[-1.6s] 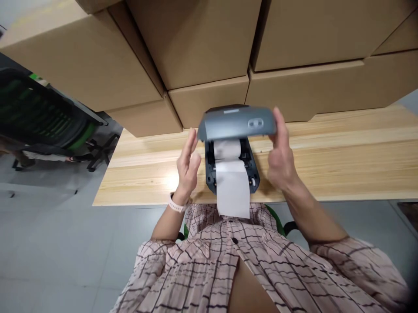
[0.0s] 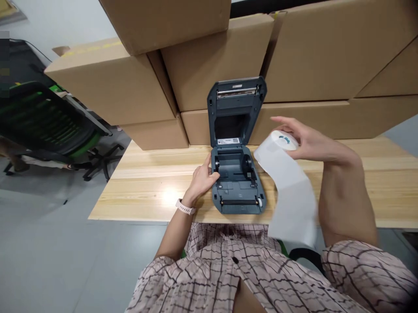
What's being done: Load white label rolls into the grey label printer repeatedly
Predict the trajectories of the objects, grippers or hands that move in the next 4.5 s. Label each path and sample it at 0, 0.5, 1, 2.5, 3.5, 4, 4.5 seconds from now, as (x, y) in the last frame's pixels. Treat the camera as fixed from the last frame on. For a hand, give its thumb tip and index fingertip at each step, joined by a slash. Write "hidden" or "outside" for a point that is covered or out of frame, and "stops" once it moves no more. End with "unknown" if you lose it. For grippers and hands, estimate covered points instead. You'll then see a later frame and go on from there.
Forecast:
large white label roll: (278, 148) (263, 149) stops
small white label roll: (284, 173) (284, 173) hidden (233, 177) stops
left hand: (216, 174)/(213, 152) (215, 175)/(211, 152) (215, 175)/(212, 152) (219, 173)/(213, 151) (225, 171)/(212, 152) (226, 170)/(211, 151) unknown
right hand: (273, 155)/(268, 120) (281, 154)/(276, 134) unknown

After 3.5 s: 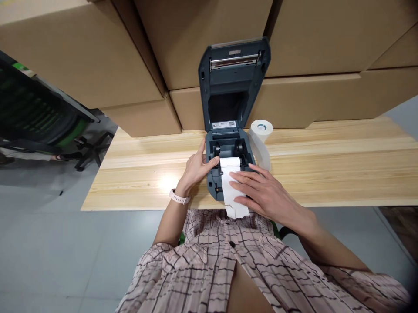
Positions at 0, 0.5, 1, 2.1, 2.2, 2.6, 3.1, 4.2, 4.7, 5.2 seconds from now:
grey label printer: (227, 134) (227, 134) (229, 133) (237, 166) (237, 167) (239, 167) (244, 166) (229, 133) stops
small white label roll: (230, 163) (230, 163) (230, 162) hidden hidden hidden hidden (231, 160) (277, 166) (288, 155)
right hand: (234, 198)/(227, 186) (239, 199)/(230, 188) (298, 33)/(248, 55) (254, 174)/(237, 160) (254, 174)/(237, 160) (252, 176)/(234, 171) (256, 198)/(241, 167) (224, 160)/(224, 162) (278, 171)/(257, 154) (282, 161)/(277, 148)

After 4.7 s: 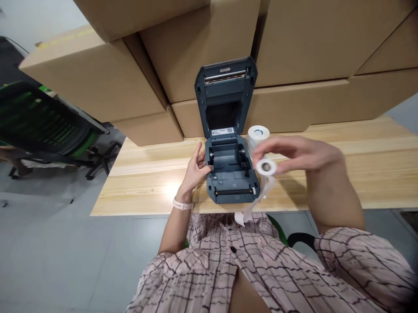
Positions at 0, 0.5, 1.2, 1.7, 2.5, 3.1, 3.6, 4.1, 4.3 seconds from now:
grey label printer: (226, 139) (227, 138) (226, 139) (225, 135) (225, 139) (225, 139) (227, 140) (233, 158) (230, 165)
large white label roll: (257, 137) (257, 137) (257, 135) (230, 156) stops
small white label roll: (265, 168) (285, 158) stops
left hand: (215, 165)/(201, 141) (214, 166)/(200, 141) (214, 167)/(200, 141) (215, 167)/(201, 141) (215, 166)/(205, 141) (216, 164)/(208, 142) (236, 210)/(239, 185) (200, 207)/(209, 202) (208, 181)/(197, 161)
right hand: (270, 173)/(250, 158) (281, 164)/(276, 152) (258, 142)/(251, 127) (230, 170)/(222, 156) (233, 198)/(219, 182) (229, 205)/(218, 188) (278, 106)/(265, 101) (276, 131)/(245, 120) (250, 180)/(244, 170)

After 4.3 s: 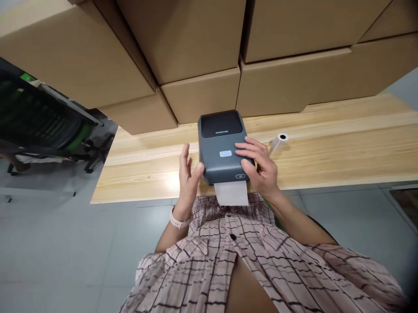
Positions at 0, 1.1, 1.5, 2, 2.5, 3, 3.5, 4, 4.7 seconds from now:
grey label printer: (223, 148) (225, 149) (224, 149) (224, 151) (226, 143) (220, 123) stops
large white label roll: (221, 142) (221, 142) (221, 142) (221, 142) (221, 142) (221, 142) (220, 141) (222, 143) (254, 123)
right hand: (242, 161)/(236, 151) (242, 165)/(249, 137) (237, 167)/(230, 153) (238, 170)/(233, 152) (264, 164)/(254, 136) (236, 68)/(243, 33) (214, 129)/(209, 110) (223, 153)/(202, 122) (254, 127)/(251, 104)

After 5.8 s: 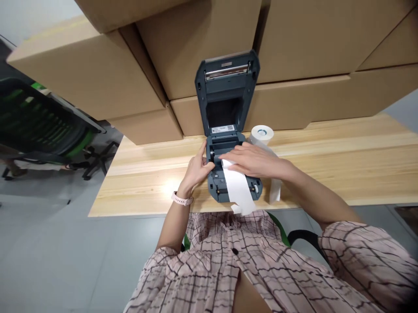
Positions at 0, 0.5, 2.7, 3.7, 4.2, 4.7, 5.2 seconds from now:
grey label printer: (227, 136) (227, 137) (229, 139) (232, 166) (233, 165) (234, 164) (232, 145)
left hand: (211, 164)/(205, 140) (213, 164)/(207, 140) (202, 170)/(193, 156) (210, 189)/(203, 176) (250, 202)/(246, 217) (188, 183)/(194, 192) (216, 155)/(209, 142)
right hand: (228, 164)/(219, 159) (230, 174)/(216, 160) (314, 24)/(238, 62) (248, 175)/(254, 145) (249, 174)/(247, 152) (243, 189)/(233, 174) (263, 113)/(260, 61)

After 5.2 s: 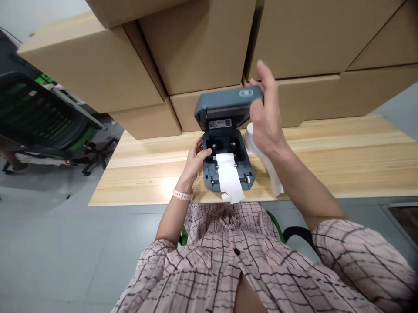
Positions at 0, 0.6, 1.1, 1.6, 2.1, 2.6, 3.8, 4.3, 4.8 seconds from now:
grey label printer: (226, 137) (223, 131) (223, 129) (223, 131) (224, 131) (222, 130) (223, 132) (223, 131) (225, 129)
large white label roll: (251, 135) (251, 135) (251, 135) (251, 135) (257, 132) (225, 147) stops
small white label roll: (225, 158) (223, 156) (308, 149) (285, 150) stops
left hand: (212, 148)/(206, 136) (214, 154)/(205, 136) (205, 157)/(205, 135) (206, 157)/(205, 134) (205, 158)/(206, 134) (206, 158)/(206, 134) (206, 155)/(205, 139) (199, 136)/(191, 126) (192, 61)/(204, 64)
right hand: (251, 102)/(250, 56) (223, 157)/(220, 159) (308, 150)/(292, 131) (289, 150)/(281, 131) (256, 140)/(250, 127) (225, 159)/(217, 145) (216, 188)/(211, 169) (222, 207)/(211, 189) (226, 203)/(219, 193)

